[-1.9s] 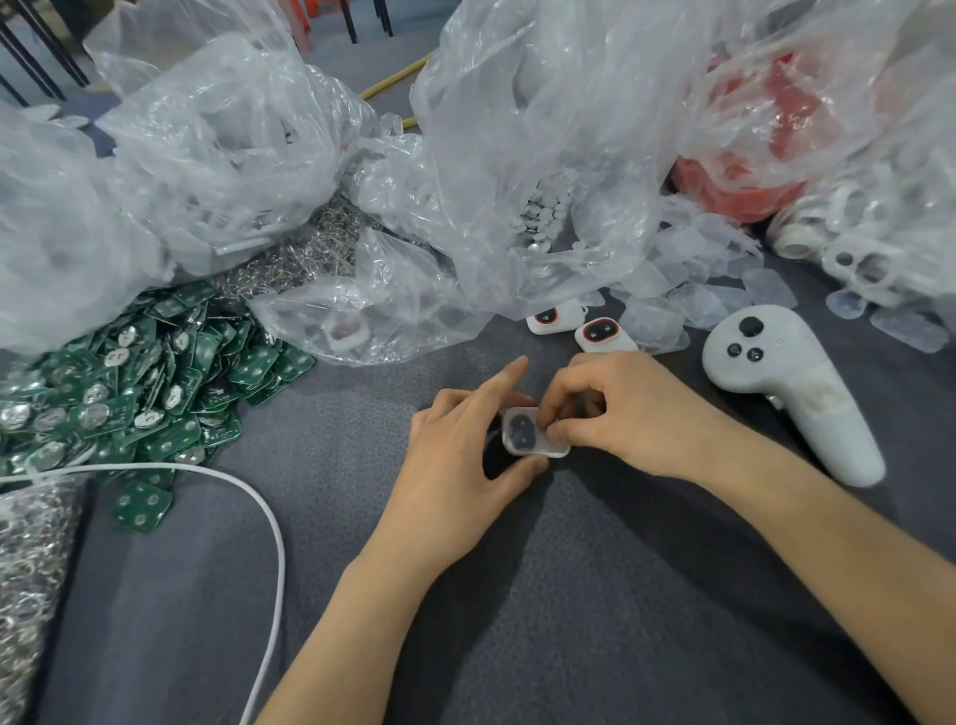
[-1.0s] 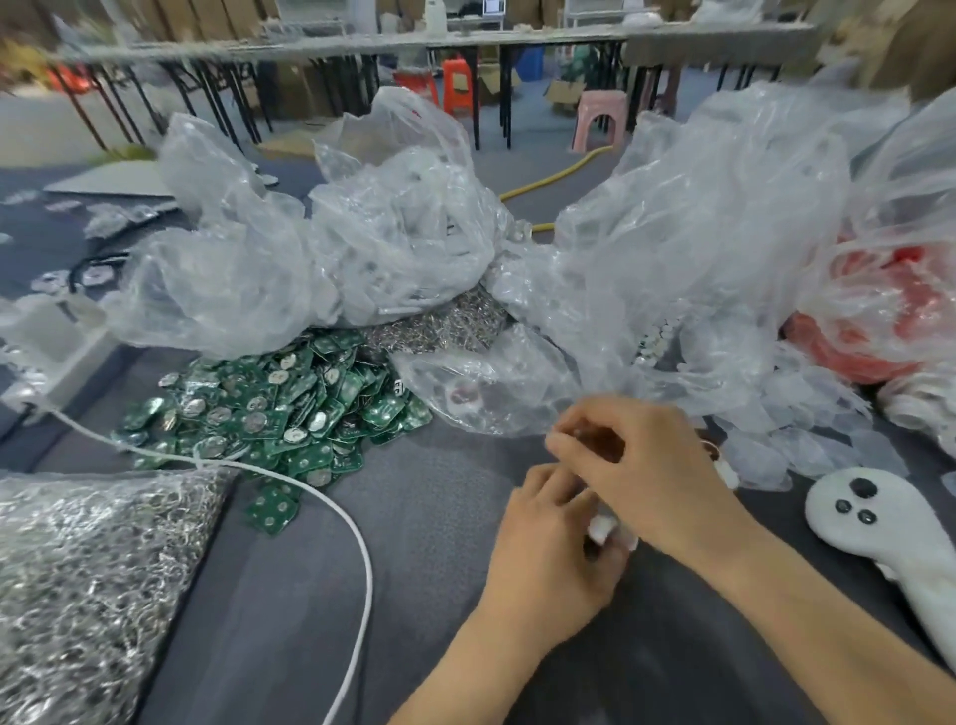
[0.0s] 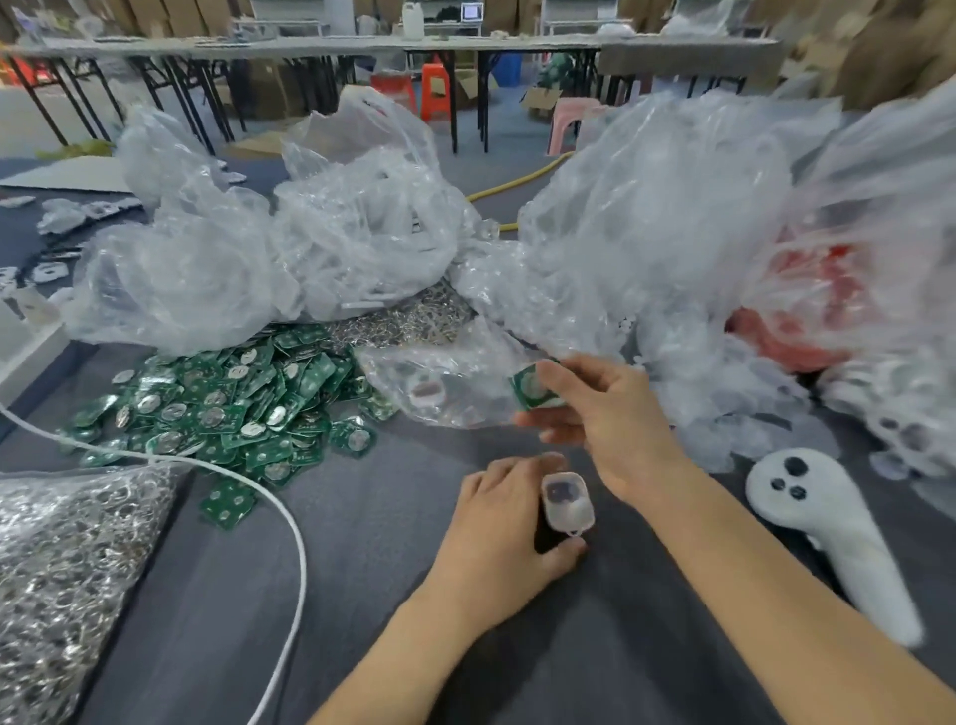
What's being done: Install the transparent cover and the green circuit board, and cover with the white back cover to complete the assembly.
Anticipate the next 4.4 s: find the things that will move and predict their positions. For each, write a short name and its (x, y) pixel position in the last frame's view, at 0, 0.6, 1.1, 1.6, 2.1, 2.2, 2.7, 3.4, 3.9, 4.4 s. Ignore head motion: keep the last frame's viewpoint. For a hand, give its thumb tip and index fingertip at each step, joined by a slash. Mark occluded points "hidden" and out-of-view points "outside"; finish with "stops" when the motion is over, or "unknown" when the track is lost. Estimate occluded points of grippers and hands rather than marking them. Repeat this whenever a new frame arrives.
white remote front shell: (566, 502) (585, 516) (591, 517) (592, 518) (576, 518) (575, 518) (575, 518) (584, 518) (578, 526) (587, 528)
green circuit board: (535, 387) (628, 495) (636, 488) (648, 492) (669, 496) (668, 497) (660, 493) (615, 477) (585, 494) (618, 495)
white key fob with red and black buttons: (661, 449) (661, 449) (661, 449) (661, 449) (653, 447) (650, 450) (640, 455) stops
left hand: (576, 537)/(568, 457) (586, 553)/(585, 478) (602, 541)/(596, 466) (630, 548)/(603, 475) (589, 536)/(589, 470) (589, 538)/(589, 475) (587, 537)/(589, 480) (593, 548)/(589, 457) (595, 520)/(594, 465) (582, 564)/(564, 504)
right hand: (535, 366)/(530, 369) (633, 476)/(641, 473) (648, 493)/(634, 465) (641, 488)/(635, 473) (639, 504)/(658, 493) (641, 503)/(661, 495) (641, 493)/(658, 467) (624, 473)/(618, 451) (601, 511)/(589, 473) (629, 514)/(627, 483)

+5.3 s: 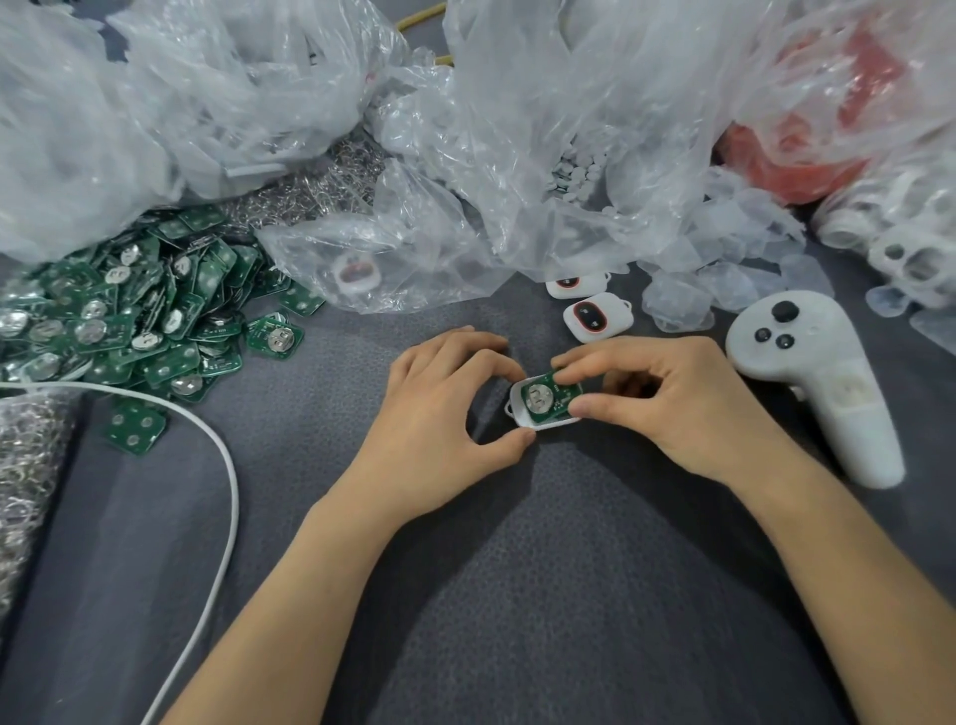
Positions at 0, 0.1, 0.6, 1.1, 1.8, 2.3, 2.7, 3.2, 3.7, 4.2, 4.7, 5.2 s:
white remote front shell: (544, 405) (544, 405) (550, 402) (546, 401) (550, 401) (545, 405) (557, 400) stops
green circuit board: (548, 399) (547, 399) (553, 397) (551, 397) (556, 396) (561, 388) (599, 357) (594, 362) (570, 392) stops
left hand: (535, 432)/(528, 376) (535, 432)/(527, 377) (546, 428)/(531, 374) (547, 429)/(529, 375) (551, 429)/(529, 377) (547, 431)/(531, 379) (544, 430)/(539, 392) (538, 423)/(538, 412) stops
right hand: (566, 410)/(553, 383) (564, 411)/(551, 383) (564, 414)/(558, 389) (560, 405)/(563, 398) (544, 410)/(545, 386) (551, 398)/(556, 380) (587, 366)/(592, 347) (582, 370)/(589, 353) (559, 399)/(565, 380) (557, 408)/(554, 381) stops

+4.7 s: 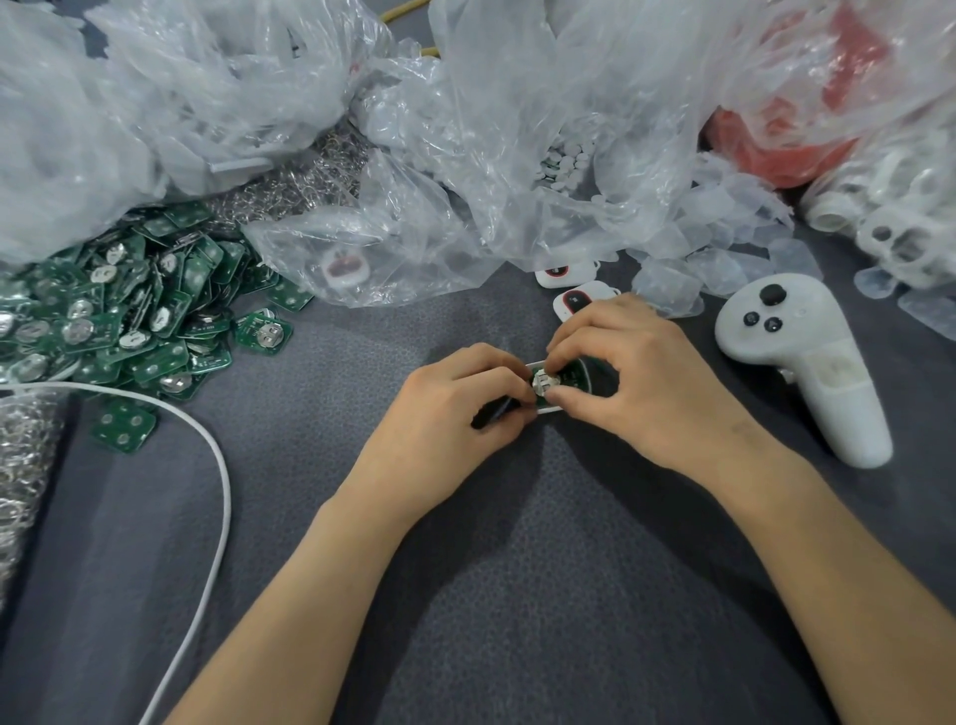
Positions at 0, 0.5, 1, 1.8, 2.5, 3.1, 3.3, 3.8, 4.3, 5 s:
white remote front shell: (551, 386) (552, 386) (553, 387) (542, 386) (543, 359) (542, 360) (538, 362) (547, 382) (551, 374) (538, 379)
green circuit board: (557, 383) (555, 383) (556, 385) (542, 384) (543, 356) (542, 357) (538, 360) (547, 383) (553, 374) (541, 380)
left hand: (528, 412)/(528, 404) (530, 409)/(524, 398) (534, 411)/(544, 389) (530, 386)/(550, 361) (539, 368)/(554, 370) (535, 364)/(532, 348) (539, 366)/(533, 353) (546, 386)/(547, 377) (547, 383)/(554, 363) (533, 379)/(541, 385)
right hand: (548, 398)/(549, 375) (545, 395)/(545, 373) (550, 385)/(535, 352) (539, 383)/(521, 320) (543, 354)/(537, 331) (547, 357)/(534, 328) (541, 367)/(535, 338) (551, 359)/(540, 356) (561, 359)/(546, 351) (546, 368)/(537, 359)

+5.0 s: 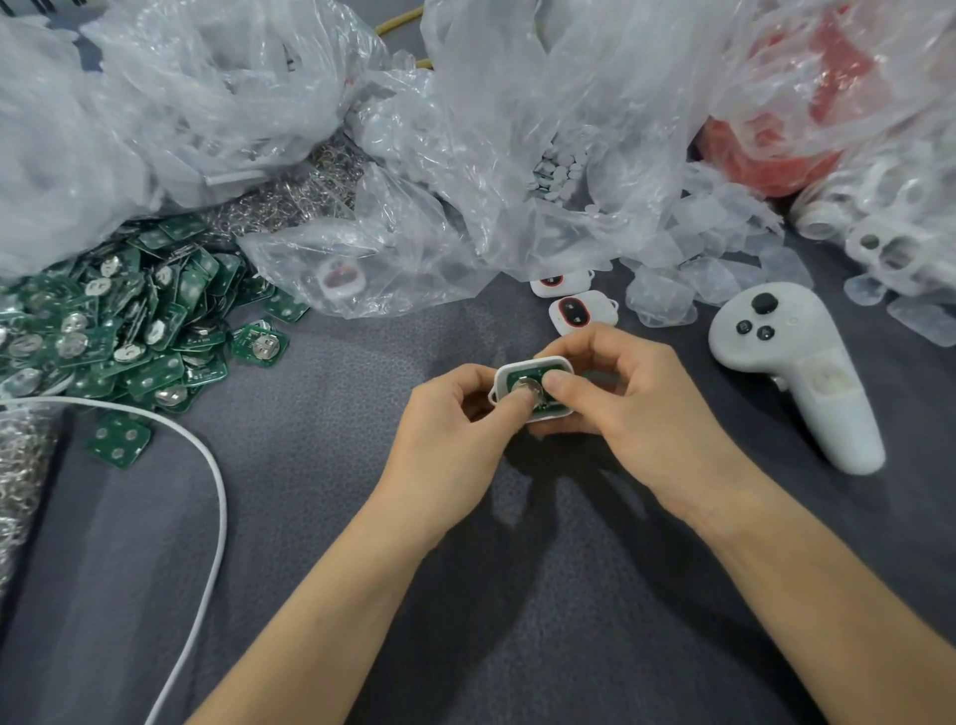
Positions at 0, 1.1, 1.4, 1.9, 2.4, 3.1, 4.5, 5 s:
left hand: (529, 389)/(537, 395) (528, 384)/(527, 392) (529, 388)/(530, 391) (536, 395)/(539, 395) (532, 390)/(542, 363) (537, 396)/(549, 370) (530, 402)/(540, 387) (533, 400)/(543, 386)
right hand: (541, 378)/(532, 369) (545, 381)/(529, 359) (547, 369)/(533, 368) (549, 374)/(534, 369) (547, 371)/(534, 361) (550, 379)/(546, 350) (542, 385)/(539, 378) (544, 379)/(537, 377)

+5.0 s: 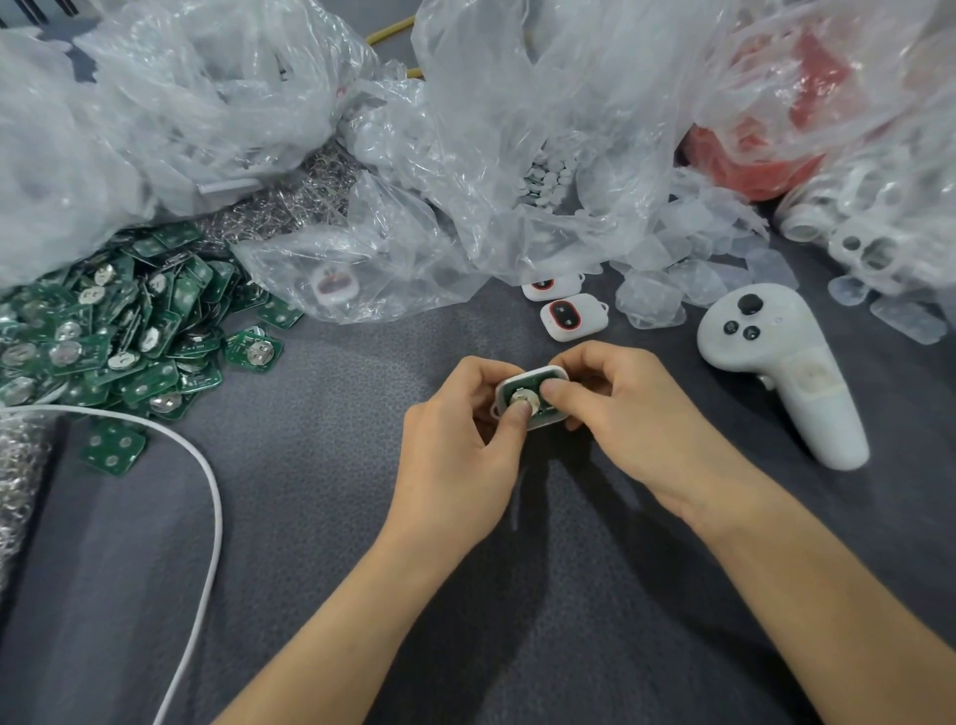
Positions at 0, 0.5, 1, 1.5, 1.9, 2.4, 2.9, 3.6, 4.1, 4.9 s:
white remote front shell: (532, 398) (521, 377) (523, 370) (527, 373) (526, 376) (514, 387) (512, 386) (513, 384) (503, 394) (507, 379)
green circuit board: (533, 398) (521, 376) (523, 366) (527, 368) (525, 370) (512, 382) (511, 382) (512, 380) (500, 389) (506, 378)
left hand: (526, 401)/(535, 387) (510, 385)/(517, 367) (514, 377)/(513, 375) (512, 379)/(517, 381) (517, 385)/(516, 384) (504, 373)/(510, 368) (498, 372)/(508, 364) (503, 374)/(515, 368) (517, 387)/(522, 381) (501, 375)/(512, 358)
right hand: (536, 381)/(529, 379) (536, 378)/(513, 361) (526, 376)/(515, 358) (523, 381)/(515, 359) (525, 382)/(517, 358) (511, 405)/(504, 373) (509, 402)/(501, 373) (505, 399)/(503, 369) (497, 417)/(519, 382) (521, 380)/(507, 355)

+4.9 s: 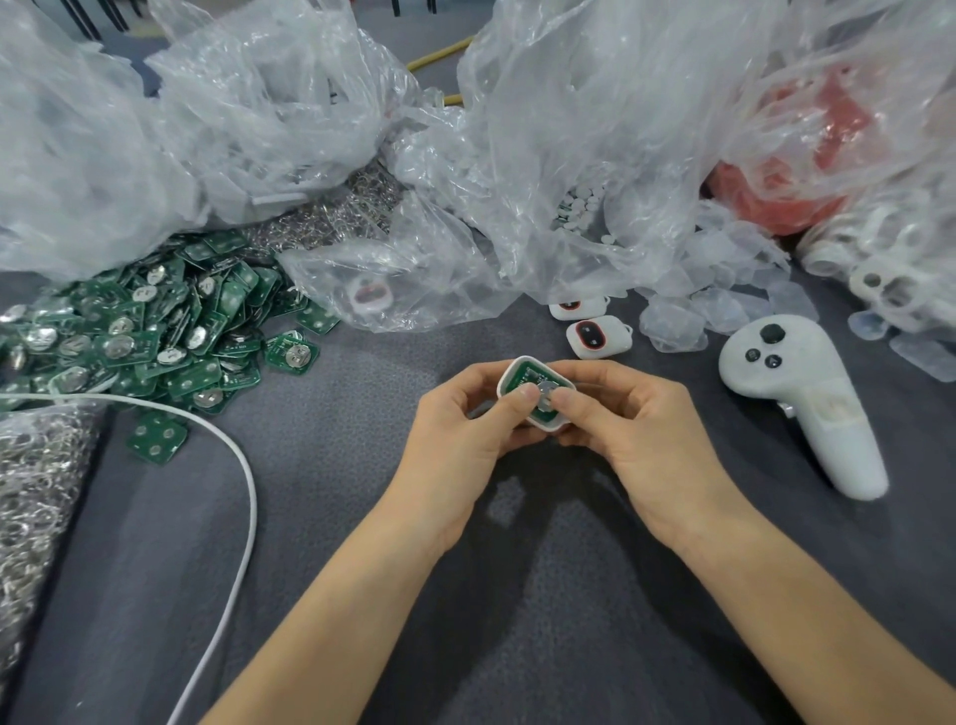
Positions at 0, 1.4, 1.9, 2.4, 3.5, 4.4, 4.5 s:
white remote front shell: (536, 393) (411, 318) (409, 314) (412, 313) (422, 320) (478, 357) (480, 359)
green circuit board: (535, 392) (409, 317) (407, 313) (409, 312) (419, 318) (480, 353) (482, 355)
white back cover: hidden hidden hidden hidden (361, 76) (583, 326) (582, 320)
left hand: (531, 388)/(541, 373) (425, 316)/(425, 291) (426, 318)/(418, 297) (426, 315)/(423, 298) (429, 320)/(405, 299) (476, 355)/(510, 323) (487, 361)/(512, 326)
right hand: (550, 394)/(537, 370) (220, 59)/(227, 45) unknown

